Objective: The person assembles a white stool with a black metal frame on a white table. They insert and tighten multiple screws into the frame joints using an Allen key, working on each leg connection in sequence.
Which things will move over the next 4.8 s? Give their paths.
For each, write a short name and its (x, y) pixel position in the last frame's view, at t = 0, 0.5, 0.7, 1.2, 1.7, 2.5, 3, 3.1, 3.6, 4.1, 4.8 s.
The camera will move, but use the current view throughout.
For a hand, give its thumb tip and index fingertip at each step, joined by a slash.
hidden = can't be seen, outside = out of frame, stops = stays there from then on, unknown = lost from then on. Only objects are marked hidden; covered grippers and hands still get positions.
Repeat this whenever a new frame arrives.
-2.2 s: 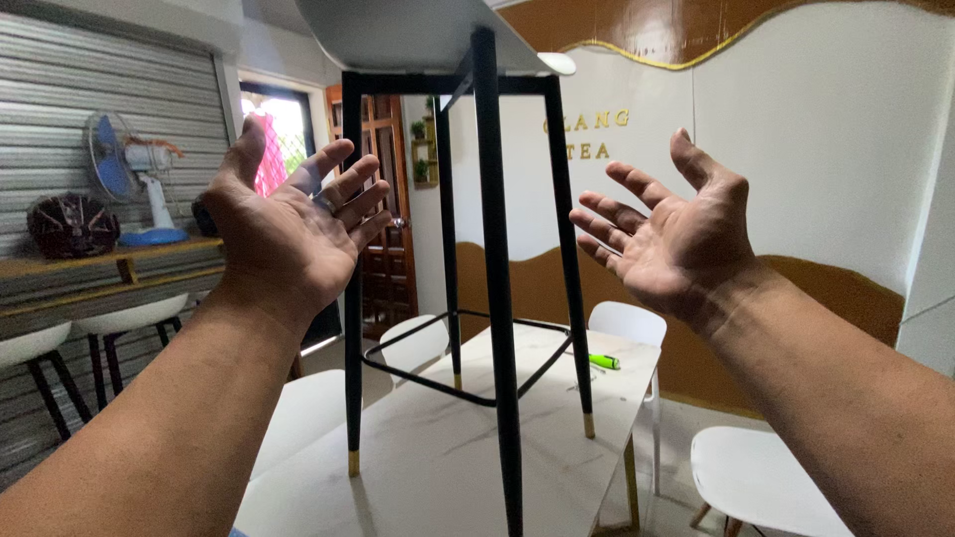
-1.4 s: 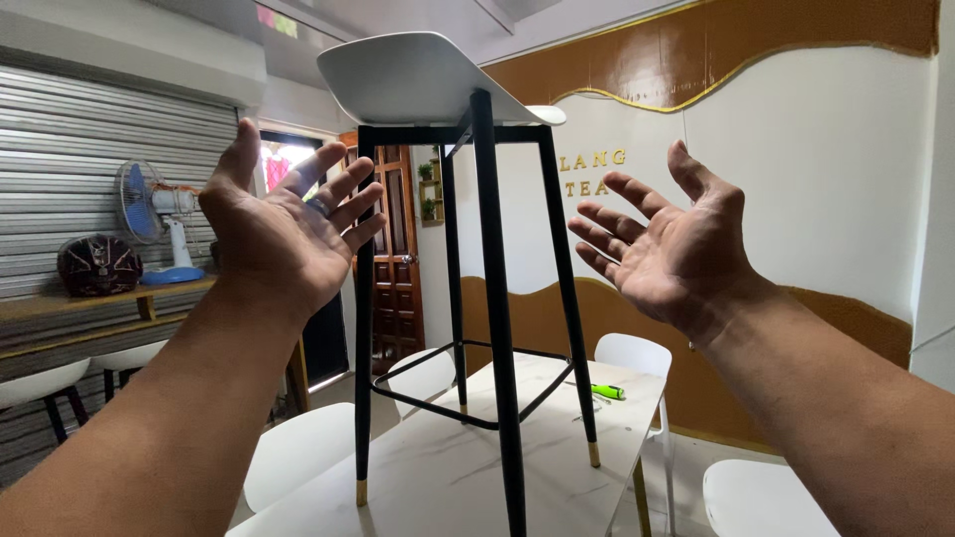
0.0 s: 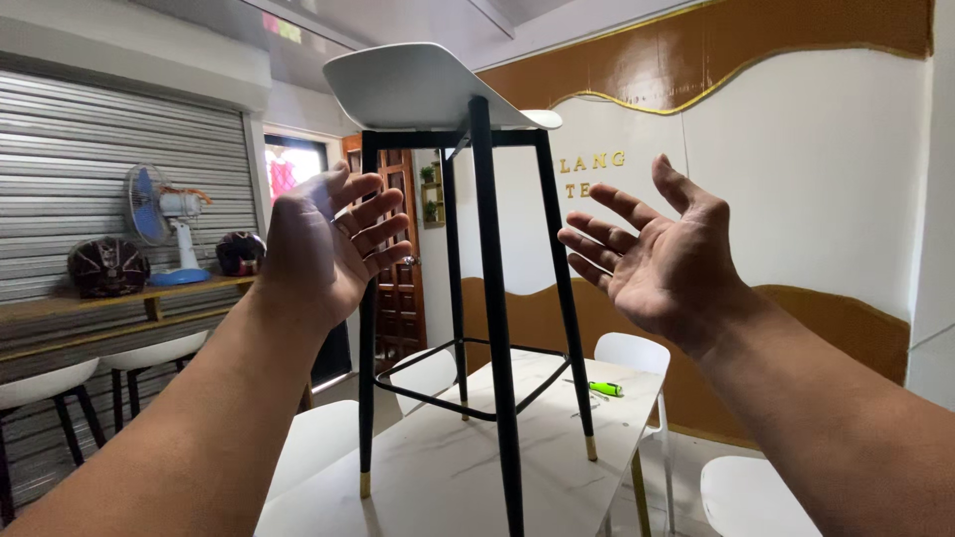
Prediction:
white stool with black metal legs: (470, 251) (470, 251) (470, 251) (472, 214) (443, 217) (479, 180) (520, 238) (504, 254) (508, 278) (485, 325) (477, 346)
left hand: (338, 171)/(376, 179) (429, 272)/(451, 279) (469, 304)/(446, 308) (462, 315)/(433, 316) (460, 297)/(442, 301) (438, 274)/(433, 284) (419, 172)/(422, 174) (429, 168)/(432, 172) (463, 183)/(468, 142) (375, 229)/(373, 248) (404, 272)/(404, 297)
right hand: (664, 160)/(589, 193) (559, 217)/(545, 224) (547, 193)/(540, 197) (478, 163)/(447, 145) (462, 192)/(440, 193) (491, 168)/(494, 167) (542, 194)/(555, 189) (547, 213)/(562, 211) (549, 251)/(574, 259) (524, 317)/(547, 333) (527, 366)/(538, 390)

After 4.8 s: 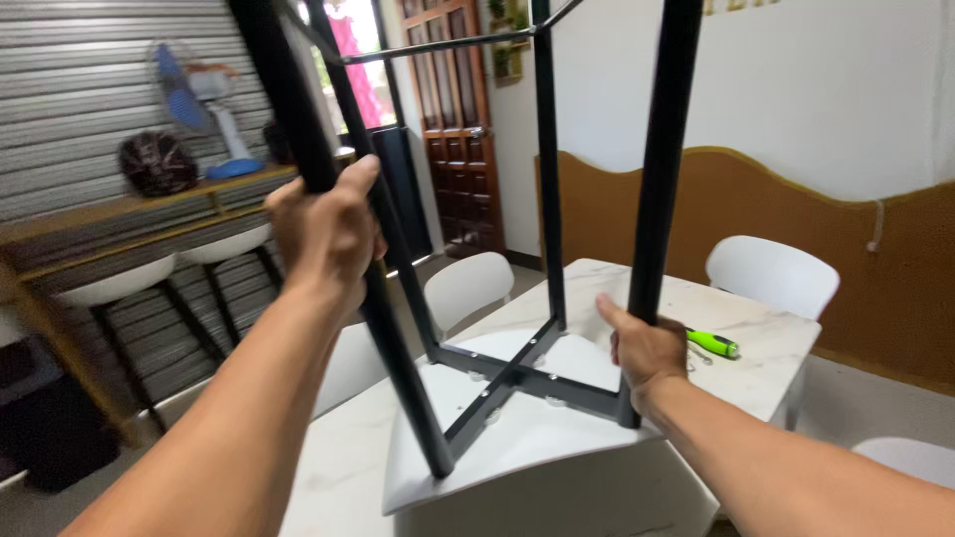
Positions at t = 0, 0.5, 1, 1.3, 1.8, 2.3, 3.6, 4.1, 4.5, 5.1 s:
white stool with black metal legs: (500, 283) (508, 319) (506, 327) (502, 324) (510, 321) (512, 335) stops
left hand: (366, 157)/(364, 202) (371, 222)/(368, 274) (362, 251)/(367, 303) (364, 262)/(367, 313) (397, 329)/(392, 341) (404, 376)/(386, 379) (661, 418)/(652, 430) (638, 398)/(631, 403) (636, 398)/(629, 403) (633, 388)/(633, 397)
right hand: (597, 297)/(611, 335) (603, 356)/(620, 392) (600, 380)/(612, 409) (597, 389)/(604, 410) (609, 421)/(621, 411) (635, 451)/(625, 418) (701, 378)/(697, 375) (678, 367)/(667, 358) (638, 373)/(630, 370) (632, 388)/(629, 387)

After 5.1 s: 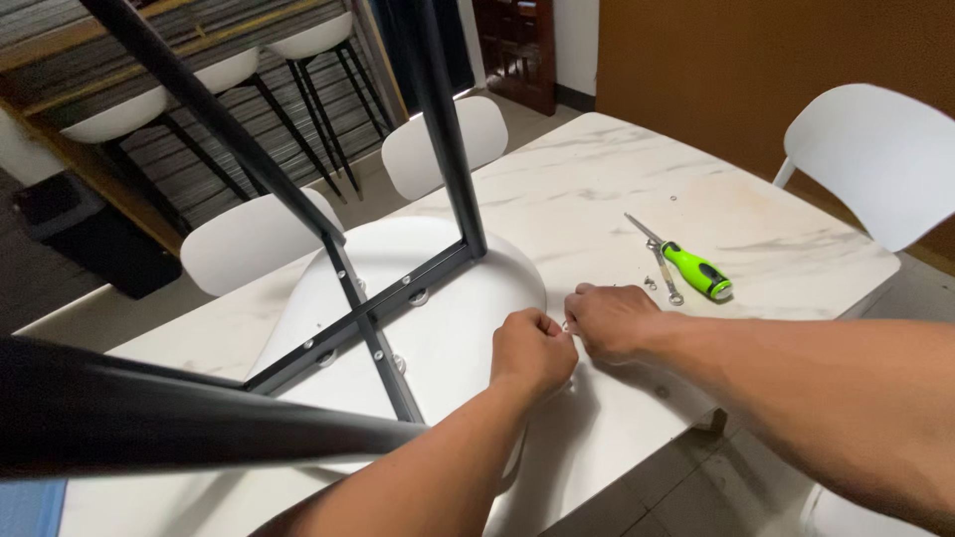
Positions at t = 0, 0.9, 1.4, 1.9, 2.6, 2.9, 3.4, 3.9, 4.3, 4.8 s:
white stool with black metal legs: (343, 291) (343, 291) (343, 291) (343, 291) (343, 291) (343, 291) (349, 293) (307, 312) (309, 316) (326, 296)
small silver Allen key: (569, 324) (600, 354) (631, 384) outside outside outside (147, 444) (184, 428) (176, 444) (155, 432)
left hand: (561, 337)/(560, 349) (565, 327)/(562, 328) (601, 347)/(612, 363) (551, 408)/(561, 428) (312, 475)/(318, 495) (296, 426)/(298, 446) (268, 415)/(281, 404) (243, 457)/(260, 446) (226, 460)/(258, 443) (247, 421)/(260, 436)
right hand: (578, 329)/(579, 325) (569, 274)/(570, 272) (639, 348)/(629, 334) (613, 417)/(598, 402) outside/(288, 516) (300, 447)/(308, 428) (348, 382)/(371, 379) (372, 388)/(391, 389) (364, 397)/(381, 395) (349, 391)/(370, 394)

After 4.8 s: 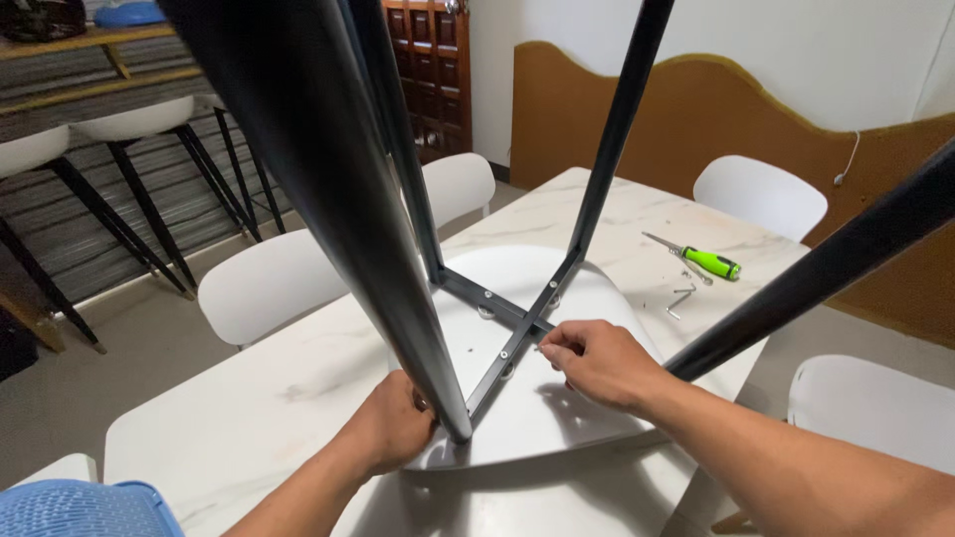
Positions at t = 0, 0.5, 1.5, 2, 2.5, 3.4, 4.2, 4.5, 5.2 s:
white stool with black metal legs: (522, 276) (518, 283) (521, 287) (521, 285) (521, 290) (515, 292) (515, 288) (512, 281) (508, 297)
small silver Allen key: (539, 348) (530, 353) (501, 349) stops
left hand: (437, 406)/(448, 419) (477, 365)/(476, 367) (495, 365)/(492, 369) (493, 364)/(492, 368) (490, 365)/(484, 365) (456, 390)/(464, 389) (461, 411)/(451, 410) (463, 410)/(456, 413) (468, 411)/(457, 400)
right hand: (548, 352)/(548, 359) (531, 353)/(533, 363) (511, 341)/(505, 345) (509, 345)/(511, 344) (506, 348)/(514, 343) (504, 346)/(515, 340) (508, 339)/(523, 349) (501, 327)/(507, 335) (499, 336)/(515, 345)

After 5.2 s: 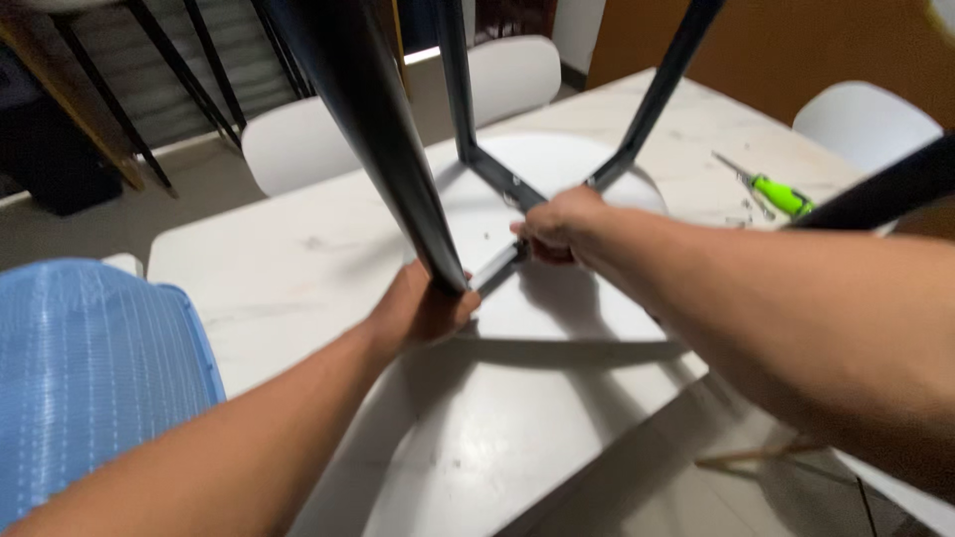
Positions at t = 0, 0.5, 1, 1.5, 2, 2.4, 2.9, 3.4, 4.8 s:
small silver Allen key: (519, 236) (516, 243) (511, 252) (506, 261) (533, 238) (531, 233) (523, 244) (513, 257) (532, 233)
left hand: (475, 293)/(467, 282) (473, 304)/(464, 319) (475, 299)/(465, 300) (478, 303)/(469, 302) (474, 302)/(466, 316) (472, 301)/(466, 298) (470, 301)/(459, 311) (470, 301)/(463, 305) (473, 304)/(469, 314)
right hand: (521, 229)/(536, 240) (521, 226)/(524, 236) (497, 258)/(510, 250) (501, 256)/(514, 262) (547, 243)/(542, 244) (550, 222)/(543, 228) (499, 230)/(486, 235) (519, 259)/(517, 256) (561, 225)/(545, 226)

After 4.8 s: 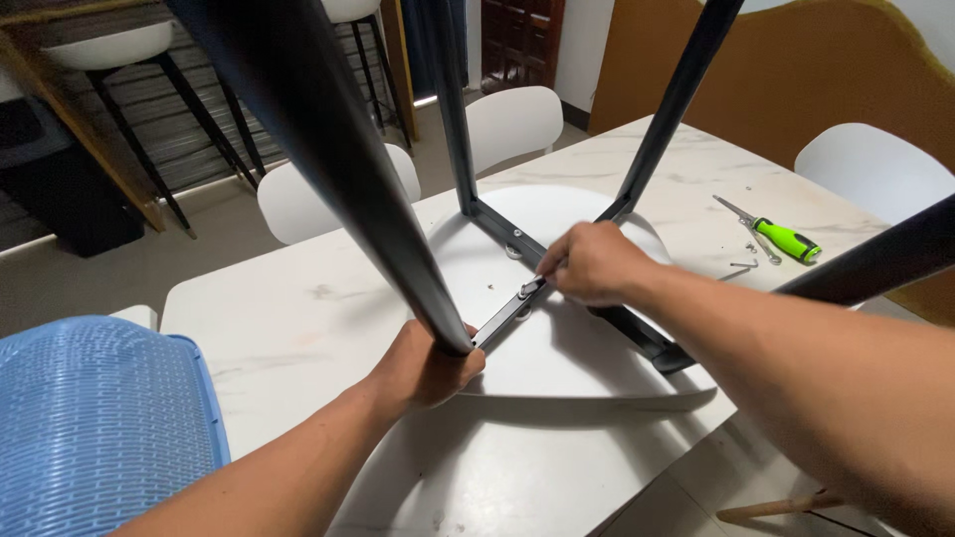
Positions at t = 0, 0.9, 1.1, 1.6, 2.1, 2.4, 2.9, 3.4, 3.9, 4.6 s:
small silver Allen key: (533, 285) (526, 295) (525, 298) (531, 285) (529, 286) (528, 287) (527, 288) (529, 283) (518, 284) (504, 300)
right hand: (561, 278)/(546, 277) (519, 323)/(517, 318) (527, 316)/(529, 303) (545, 280)/(538, 284) (503, 287)/(490, 275) (523, 315)/(506, 311) (563, 296)/(540, 299) (544, 278)/(536, 278) (520, 262)/(521, 267) (522, 311)/(492, 308)

